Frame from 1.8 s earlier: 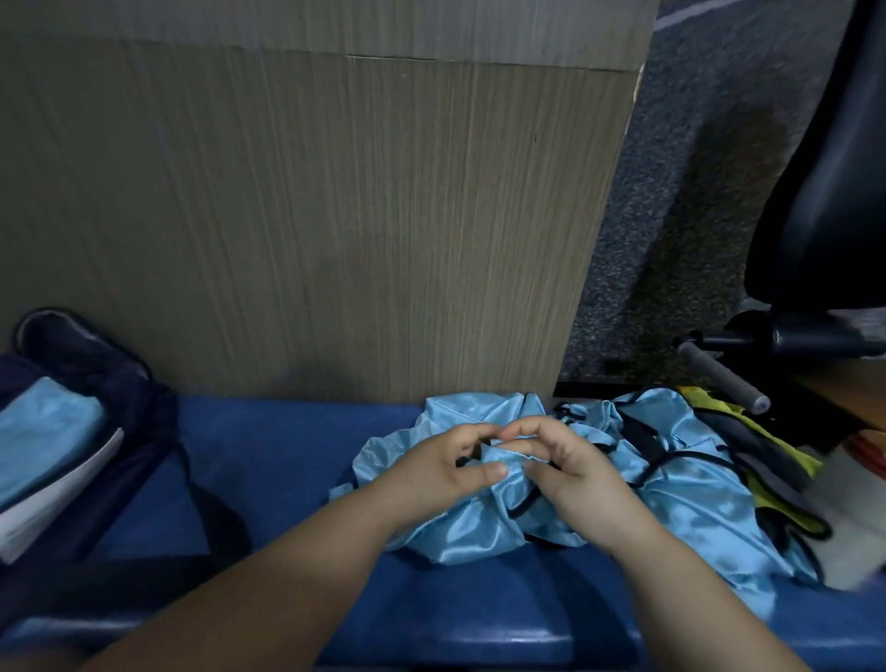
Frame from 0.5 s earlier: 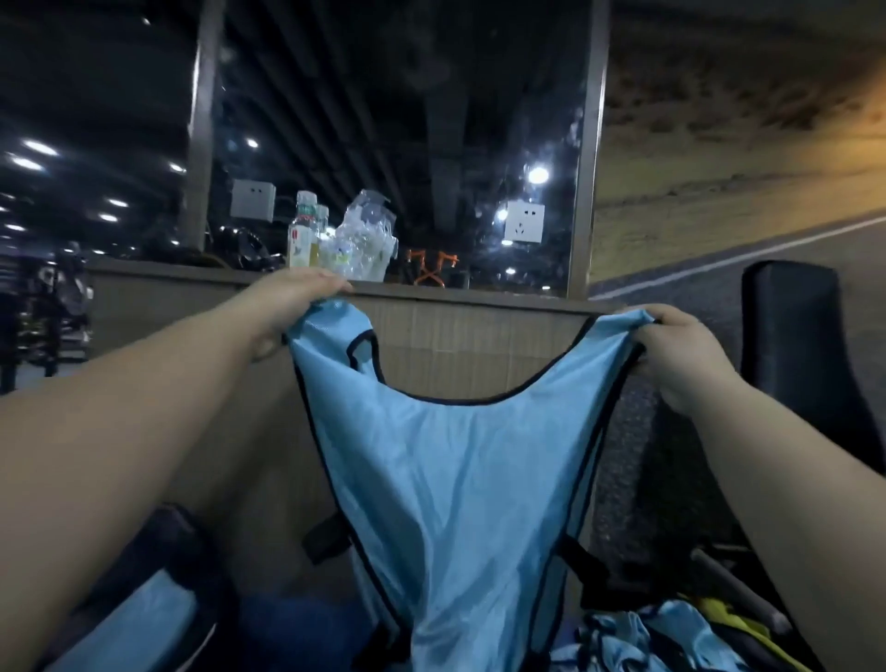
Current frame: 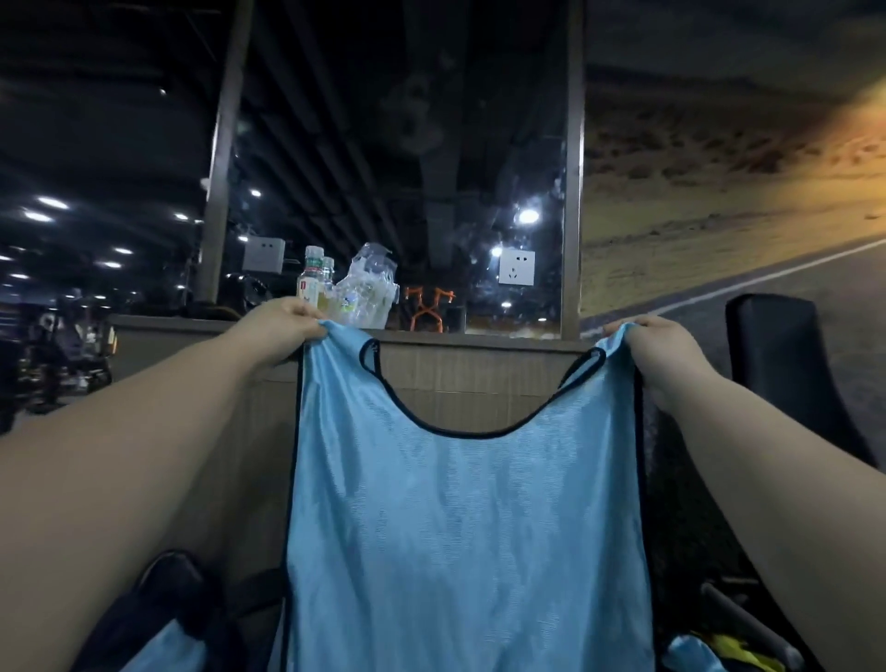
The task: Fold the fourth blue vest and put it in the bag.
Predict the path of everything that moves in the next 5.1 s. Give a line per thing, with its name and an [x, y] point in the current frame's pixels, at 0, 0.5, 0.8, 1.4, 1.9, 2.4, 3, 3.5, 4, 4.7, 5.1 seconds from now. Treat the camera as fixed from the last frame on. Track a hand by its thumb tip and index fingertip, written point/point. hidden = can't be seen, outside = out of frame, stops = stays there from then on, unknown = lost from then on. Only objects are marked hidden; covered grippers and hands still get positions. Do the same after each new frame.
light blue vest with black trim: [468, 540] [453, 546] [438, 563] [449, 580] [451, 575] [463, 597] [461, 598] [430, 587] [441, 586] [450, 548] [455, 549]
left hand: [325, 336]/[327, 333] [317, 354]/[331, 344] [360, 371]/[372, 356] [493, 363]/[480, 376] [470, 388]/[467, 390] [477, 405]/[468, 395] [475, 413]/[462, 414] [430, 383]/[445, 367] [444, 382]/[462, 376] [349, 335]/[378, 317] [332, 322]/[322, 323]
right hand: [630, 341]/[601, 331] [599, 349]/[590, 342] [580, 360]/[560, 344] [488, 359]/[491, 351] [489, 368]/[492, 364] [498, 373]/[498, 368] [491, 382]/[490, 375] [447, 390]/[461, 392] [459, 396]/[451, 386] [572, 355]/[547, 337] [616, 359]/[597, 342]

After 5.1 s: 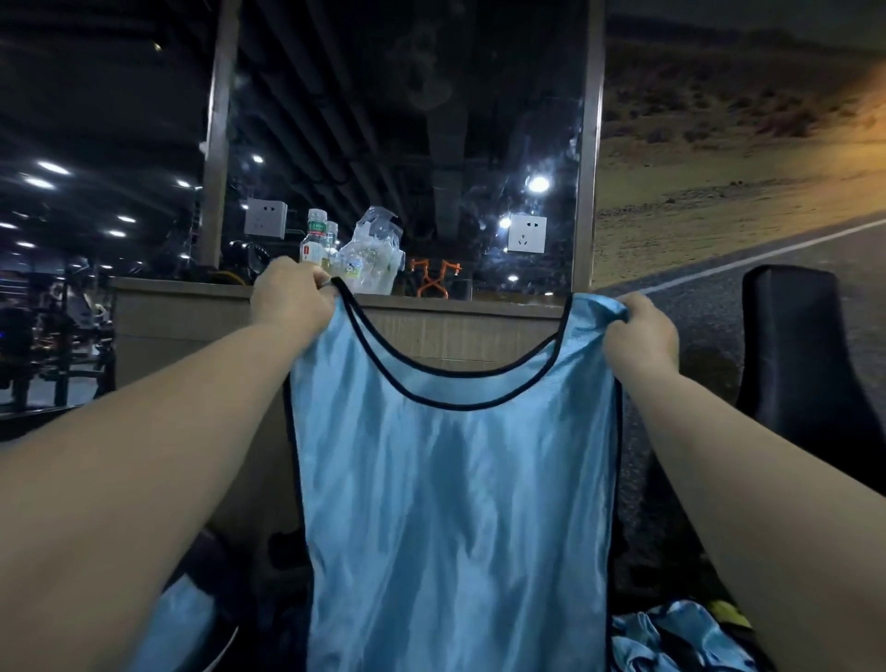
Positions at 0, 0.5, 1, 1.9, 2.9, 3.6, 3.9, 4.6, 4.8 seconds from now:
light blue vest with black trim: [460, 513] [476, 521] [474, 529] [458, 501] [478, 520] [473, 591] [482, 629] [506, 607] [507, 602]
left hand: [334, 283]/[324, 284] [357, 294]/[343, 310] [421, 322]/[411, 331] [471, 311]/[474, 295] [476, 460]/[491, 442] [473, 493]/[469, 490] [496, 520]/[500, 525] [483, 512]/[528, 550] [476, 517]/[524, 551]
right hand: [632, 325]/[611, 307] [599, 302]/[609, 317] [557, 317]/[585, 346] [478, 337]/[468, 273] [539, 317]/[547, 324] [540, 401]/[548, 390] [470, 527]/[480, 518] [514, 482]/[516, 480] [515, 486]/[515, 478]

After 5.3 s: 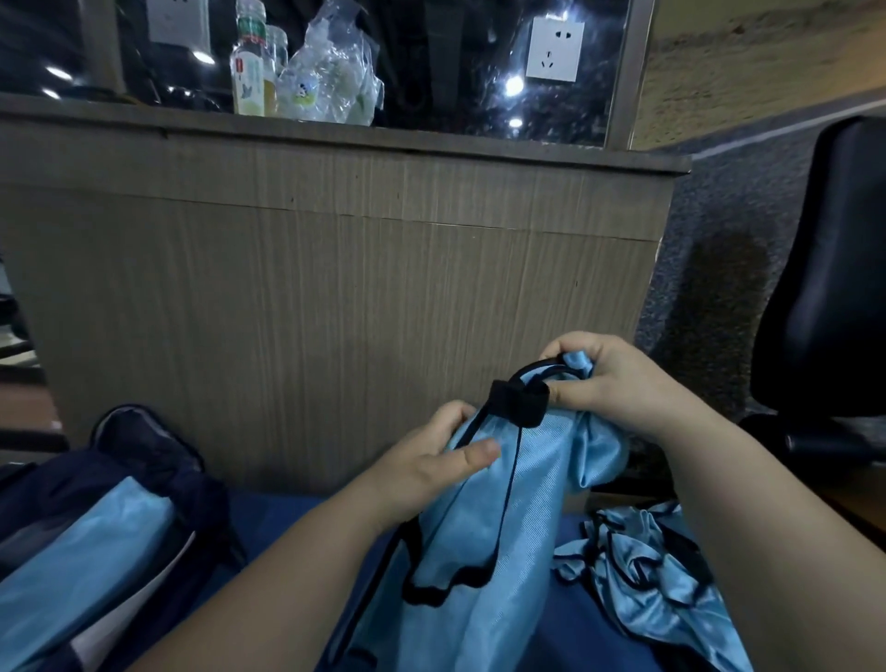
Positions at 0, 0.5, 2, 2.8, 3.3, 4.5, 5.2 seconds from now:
light blue vest with black trim: [491, 520] [494, 524] [440, 635] [480, 637] [490, 628] [504, 636] [496, 629]
left hand: [504, 443]/[495, 427] [471, 444]/[471, 423] [316, 513]/[316, 509] [411, 639]/[390, 560] [469, 577]/[457, 563] [627, 670]/[608, 600] [640, 571]/[616, 551]
right hand: [524, 397]/[537, 385] [501, 368]/[548, 362] [538, 571]/[555, 555] [636, 570]/[642, 538] [649, 546]/[665, 525] [707, 562]/[718, 549] [628, 530]/[627, 482]

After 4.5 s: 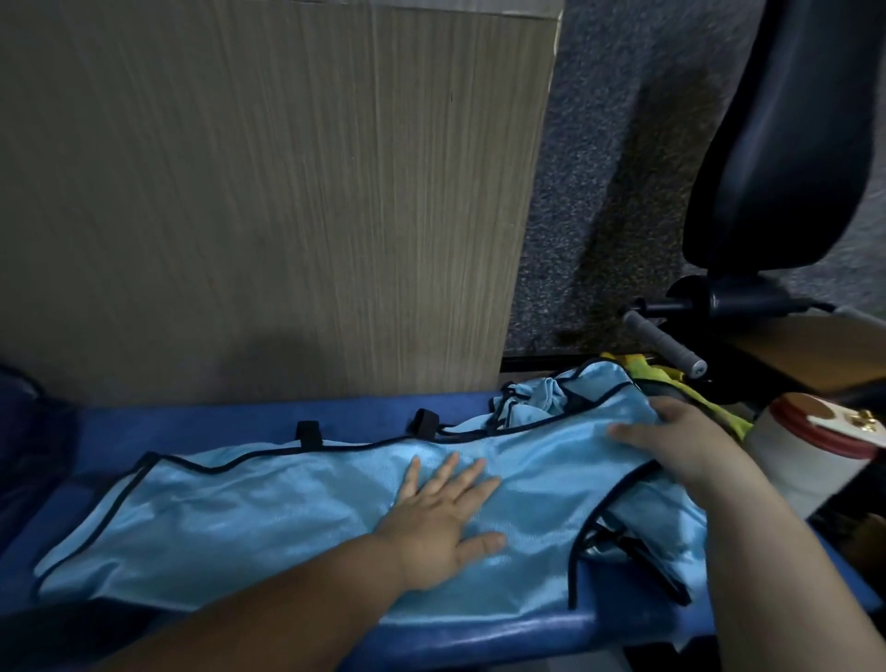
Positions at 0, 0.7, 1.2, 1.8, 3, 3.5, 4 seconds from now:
light blue vest with black trim: [381, 520] [344, 521] [340, 533] [354, 514] [324, 529] [322, 539] [323, 536]
left hand: [505, 534]/[499, 470] [502, 442]/[495, 423] [414, 423]/[430, 424] [361, 373]/[405, 384] [320, 496]/[318, 453] [311, 485]/[327, 449] [297, 495]/[312, 447]
right hand: [595, 421]/[613, 407] [503, 399]/[507, 346] [489, 439]/[477, 401] [477, 430]/[470, 429] [469, 462]/[466, 443] [474, 460]/[461, 444] [473, 473]/[459, 461]

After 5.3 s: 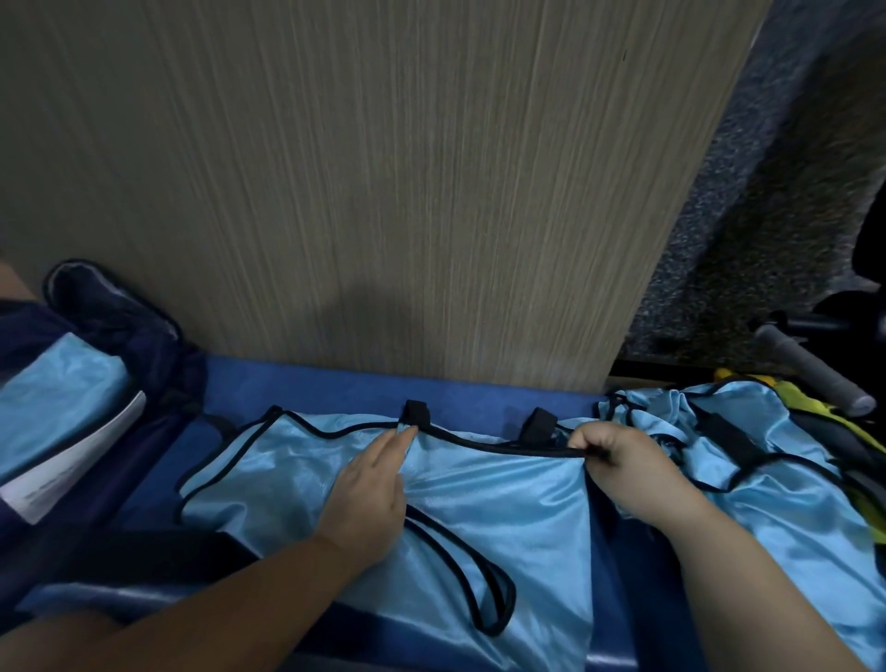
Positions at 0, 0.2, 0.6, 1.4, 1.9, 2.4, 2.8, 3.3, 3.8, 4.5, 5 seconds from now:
light blue vest with black trim: [422, 513] [423, 513] [425, 513] [420, 514] [521, 522] [563, 510] [571, 501] [440, 512] [429, 504] [445, 509] [431, 503]
left hand: [394, 466]/[408, 414] [394, 466]/[409, 412] [410, 459]/[409, 415] [425, 477]/[433, 445] [453, 499]/[433, 441] [437, 480]/[435, 477] [453, 506]/[436, 427] [430, 408]/[449, 434] [370, 452]/[361, 405] [436, 530]/[437, 450] [399, 618]/[416, 557]
right hand: [593, 461]/[574, 475] [607, 454]/[577, 464] [577, 462]/[565, 455] [557, 481]/[550, 487] [658, 429]/[637, 427] [677, 392]/[673, 391] [666, 373]/[655, 376] [412, 466]/[449, 381] [462, 494]/[465, 439] [469, 526]/[487, 441] [492, 635]/[474, 565]

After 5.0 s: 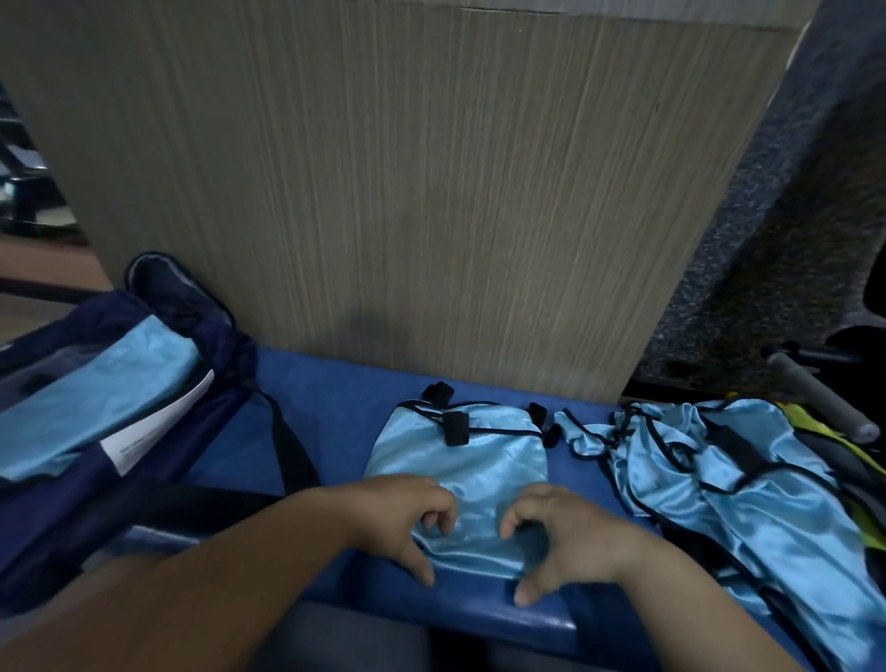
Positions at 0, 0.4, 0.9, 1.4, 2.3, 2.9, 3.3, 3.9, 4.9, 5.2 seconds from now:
light blue vest with black trim: [464, 485] [469, 464] [479, 446] [499, 465] [479, 487] [480, 489] [479, 498] [470, 497] stops
left hand: [433, 582]/[448, 532] [408, 492]/[429, 466] [413, 450]/[418, 440] [453, 349]/[453, 341] [484, 495]/[494, 462] [484, 498]/[497, 460] [464, 518]/[494, 477] [429, 428]/[417, 399] [432, 465]/[441, 428] [409, 477]/[420, 448]
right hand: [516, 601]/[501, 542] [534, 530]/[505, 499] [567, 484]/[542, 472] [593, 383]/[577, 393] [550, 543]/[554, 520] [576, 519]/[566, 517] [576, 502]/[581, 508] [532, 445]/[538, 434] [523, 491]/[536, 439] [525, 490]/[533, 463]

